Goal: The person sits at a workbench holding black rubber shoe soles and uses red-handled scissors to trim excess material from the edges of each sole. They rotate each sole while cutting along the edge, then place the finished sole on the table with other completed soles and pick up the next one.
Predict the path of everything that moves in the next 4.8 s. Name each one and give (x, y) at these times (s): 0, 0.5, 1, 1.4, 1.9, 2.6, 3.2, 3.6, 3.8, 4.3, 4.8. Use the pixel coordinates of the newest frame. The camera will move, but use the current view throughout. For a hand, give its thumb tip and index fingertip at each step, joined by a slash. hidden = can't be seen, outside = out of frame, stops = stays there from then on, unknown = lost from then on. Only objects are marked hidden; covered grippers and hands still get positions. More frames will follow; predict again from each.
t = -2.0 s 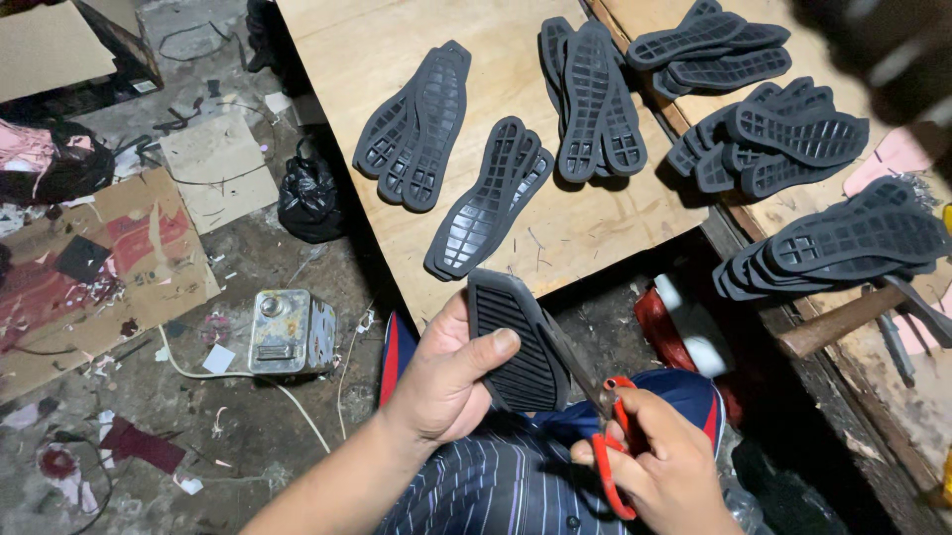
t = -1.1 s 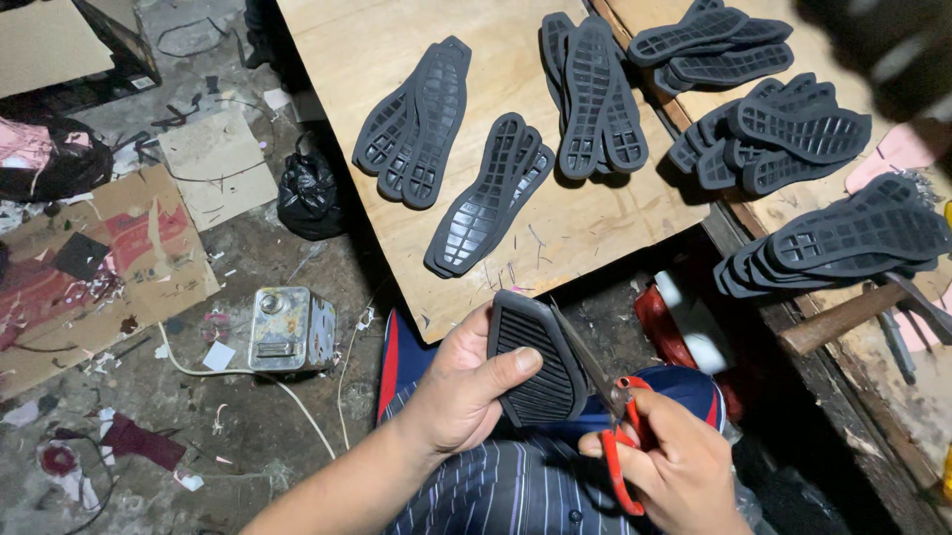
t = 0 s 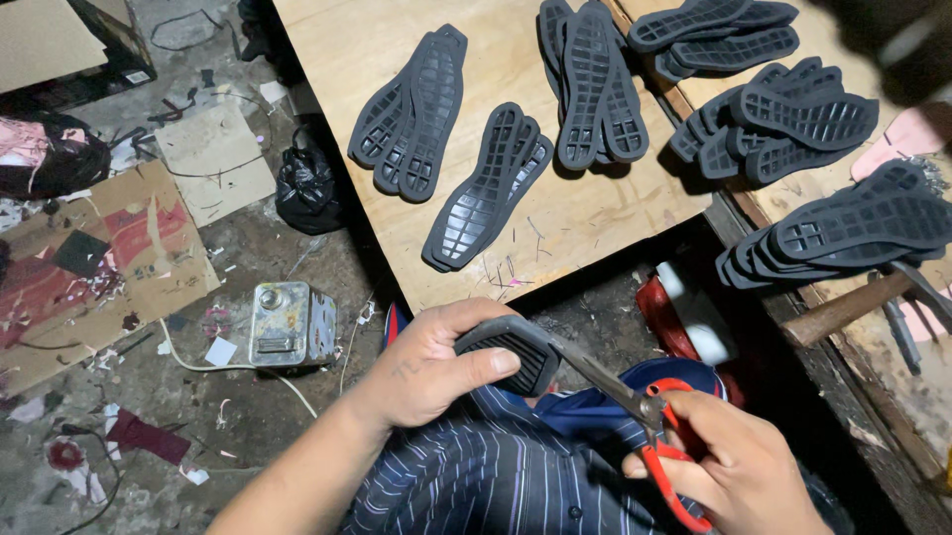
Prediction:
black rubber shoe sole: (513, 351) (515, 360) (530, 379) (559, 415) (579, 357) (500, 311) (493, 314) (474, 309) (469, 306) (448, 307) (452, 314)
red-handled scissors: (649, 412) (653, 419) (643, 417) (645, 411) (737, 369) (598, 396) (601, 399) (604, 399) (604, 402) (629, 409) (631, 414)
left hand: (508, 365)/(530, 346) (512, 376)/(531, 359) (522, 390)/(544, 370) (551, 430)/(555, 394) (534, 391)/(584, 416) (499, 332)/(542, 328) (499, 335)/(541, 327) (491, 336)/(530, 324) (485, 332)/(499, 289) (478, 346)/(482, 272) (484, 354)/(493, 284)
right hand: (634, 474)/(649, 416) (641, 486)/(655, 427) (636, 480)/(650, 424) (622, 464)/(626, 416) (644, 409)/(655, 373) (565, 439)/(598, 384) (567, 441)/(598, 389) (571, 443)/(603, 392) (578, 449)/(607, 395) (609, 460)/(634, 406) (614, 468)/(635, 417)

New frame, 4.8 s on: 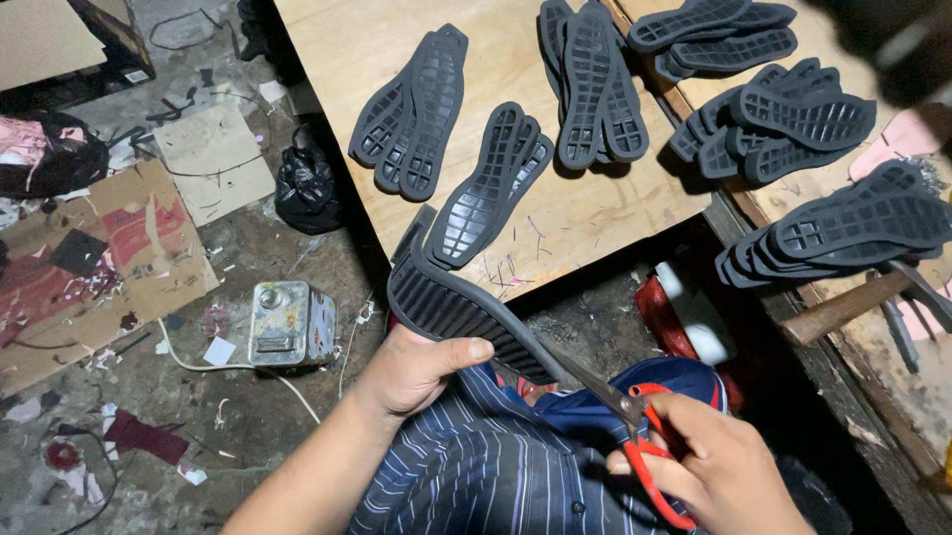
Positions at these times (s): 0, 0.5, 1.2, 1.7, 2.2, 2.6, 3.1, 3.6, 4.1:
black rubber shoe sole: (454, 312) (540, 357) (466, 290) (460, 286) (460, 290) (466, 290) (473, 281) (496, 299) (494, 342)
red-handled scissors: (631, 412) (657, 405) (603, 407) (603, 410) (605, 411) (606, 411) (608, 409) (604, 414) (646, 386)
left hand: (485, 352)/(494, 282) (541, 380)/(551, 318) (454, 277)/(454, 237) (454, 290)/(457, 252) (467, 304)/(472, 267) (481, 317)/(493, 278) (489, 311)/(495, 265) (506, 335)/(510, 300) (476, 304)/(492, 278)
right hand: (614, 465)/(635, 415) (606, 447)/(620, 388) (579, 455)/(606, 409) (576, 458)/(605, 414) (579, 458)/(606, 416) (584, 461)/(608, 424) (588, 455)/(609, 414) (584, 457)/(607, 418) (619, 420)/(631, 392)

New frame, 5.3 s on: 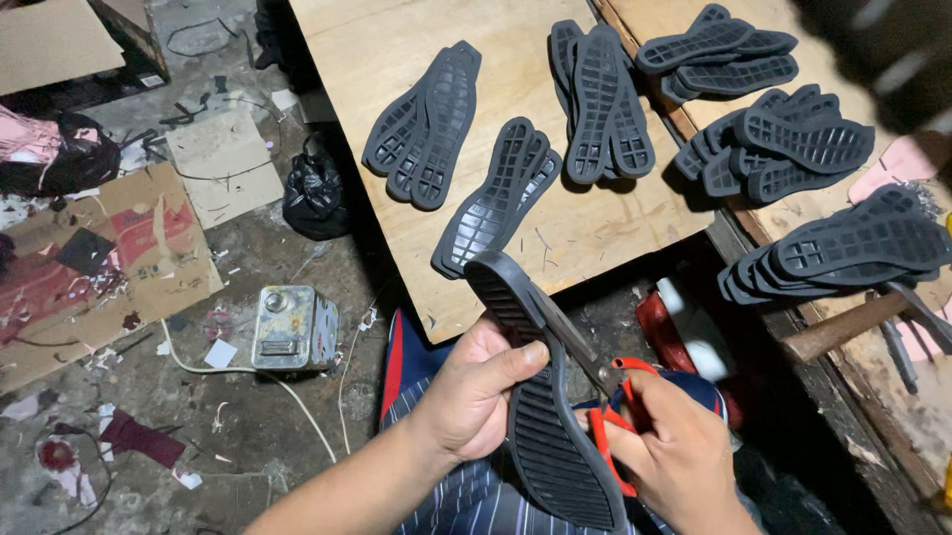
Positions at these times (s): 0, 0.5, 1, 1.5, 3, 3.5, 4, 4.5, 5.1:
black rubber shoe sole: (540, 398) (556, 390) (534, 330) (538, 343) (522, 341) (534, 341) (530, 336) (504, 316) (504, 313)
red-handled scissors: (607, 386) (630, 382) (633, 380) (634, 393) (625, 412) (640, 414) (645, 416) (647, 415) (657, 415)
left hand: (537, 350)/(555, 315) (545, 352)/(562, 312) (521, 326)/(531, 297) (528, 348)/(539, 314) (558, 387)/(518, 293) (545, 379)/(515, 315) (538, 371)/(523, 326) (511, 364)/(527, 339) (513, 371)/(537, 362)
right hand: (596, 421)/(622, 379) (608, 400)/(635, 356) (597, 427)/(634, 369) (599, 438)/(638, 387) (595, 454)/(633, 410) (608, 457)/(646, 411) (610, 455)/(651, 408) (622, 461)/(661, 410) (650, 467)/(673, 410)

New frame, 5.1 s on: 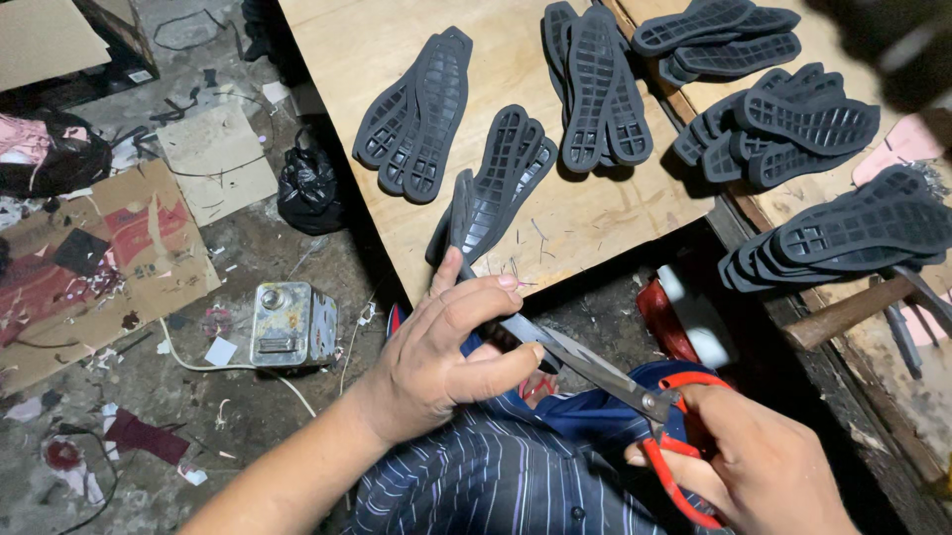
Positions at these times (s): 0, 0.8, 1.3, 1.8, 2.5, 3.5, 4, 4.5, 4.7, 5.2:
black rubber shoe sole: (498, 309) (511, 302) (507, 318) (536, 345) (511, 365) (496, 392) (492, 398) (557, 420) (566, 351) (399, 350)
red-handled scissors: (657, 407) (665, 400) (637, 385) (626, 370) (648, 360) (667, 369) (668, 375) (648, 368) (717, 334) (642, 372)
left hand: (509, 367)/(533, 359) (509, 363)/(524, 330) (451, 308)/(502, 259) (482, 337)/(530, 299) (474, 312)/(539, 317) (490, 324)/(544, 346) (497, 339)/(542, 361) (553, 393)/(552, 361) (571, 441)/(567, 455) (494, 365)/(483, 299)
right hand: (651, 460)/(674, 402) (657, 453)/(677, 404) (608, 426)/(656, 379) (597, 412)/(650, 378) (622, 404)/(677, 369) (655, 416)/(704, 377) (667, 419)/(707, 370) (607, 412)/(618, 376) (643, 379)/(646, 349) (611, 417)/(656, 365)

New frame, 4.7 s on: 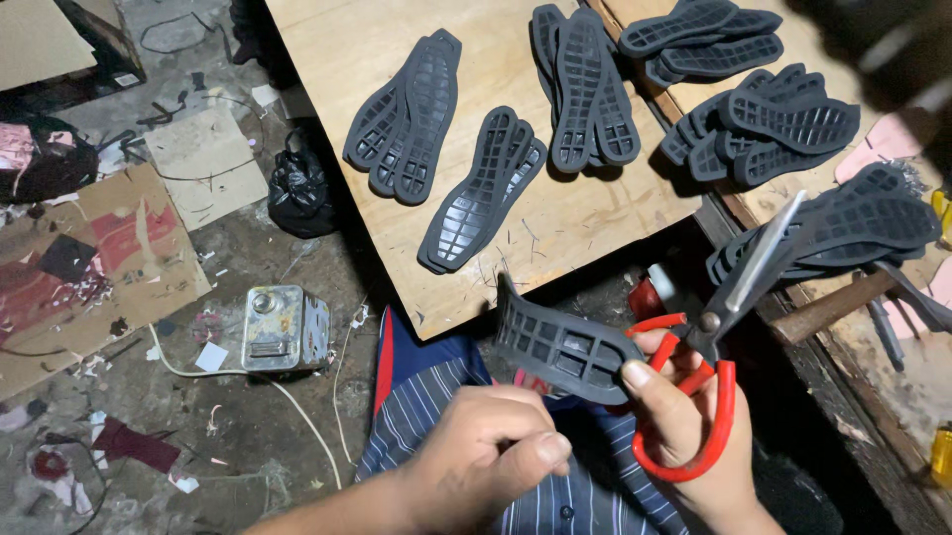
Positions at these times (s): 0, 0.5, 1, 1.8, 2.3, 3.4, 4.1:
black rubber shoe sole: (558, 349) (391, 350) (399, 358) (399, 338) (408, 322) (435, 322) (444, 323)
red-handled scissors: (705, 330) (632, 368) (631, 372) (631, 375) (629, 384) (621, 387) (616, 387)
left hand: (564, 438)/(560, 452) (486, 364)/(475, 298) (478, 371)/(461, 306) (463, 362)/(457, 300) (461, 356)/(469, 288) (483, 368)/(495, 286) (495, 376)/(510, 289)
right hand: (634, 375)/(636, 346) (603, 413)/(646, 362) (601, 417)/(652, 367) (612, 422)/(661, 380) (611, 433)/(662, 387) (605, 436)/(653, 389) (604, 436)/(645, 386)

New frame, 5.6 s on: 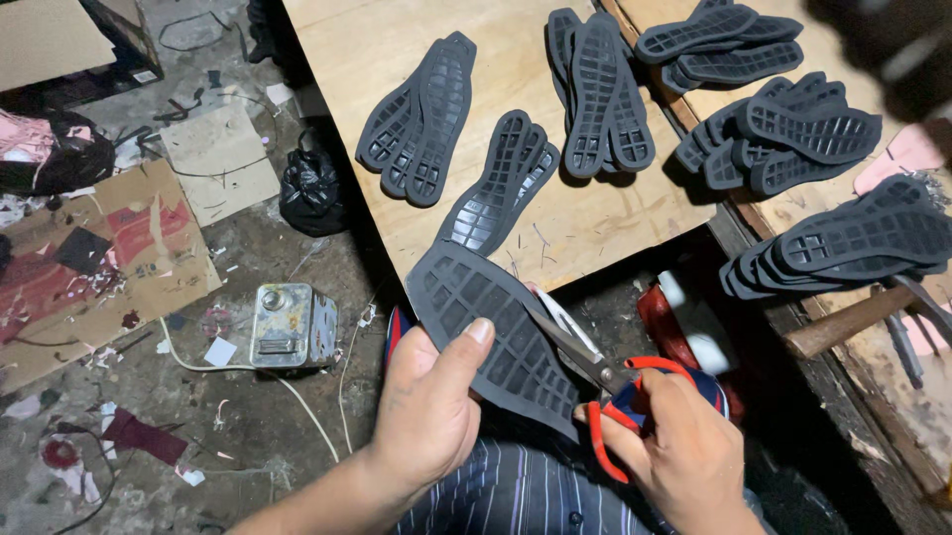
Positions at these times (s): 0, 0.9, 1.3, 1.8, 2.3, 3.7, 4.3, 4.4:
black rubber shoe sole: (498, 339) (502, 343) (511, 352) (511, 352) (522, 360) (527, 360) (506, 347) (502, 345)
red-handled scissors: (611, 380) (616, 377) (614, 375) (616, 372) (620, 370) (651, 363) (648, 364) (656, 368)
left hand: (483, 323)/(515, 295) (490, 334)/(521, 310) (507, 347)/(538, 328) (510, 351)/(537, 332) (522, 361)/(549, 348) (528, 353)/(538, 311) (509, 342)/(510, 292) (506, 345)/(513, 294)
right hand: (593, 417)/(638, 381) (599, 416)/(642, 376) (598, 417)/(642, 374) (602, 416)/(641, 373) (603, 416)/(648, 371) (620, 407)/(665, 369) (628, 409)/(677, 367) (631, 414)/(678, 370)

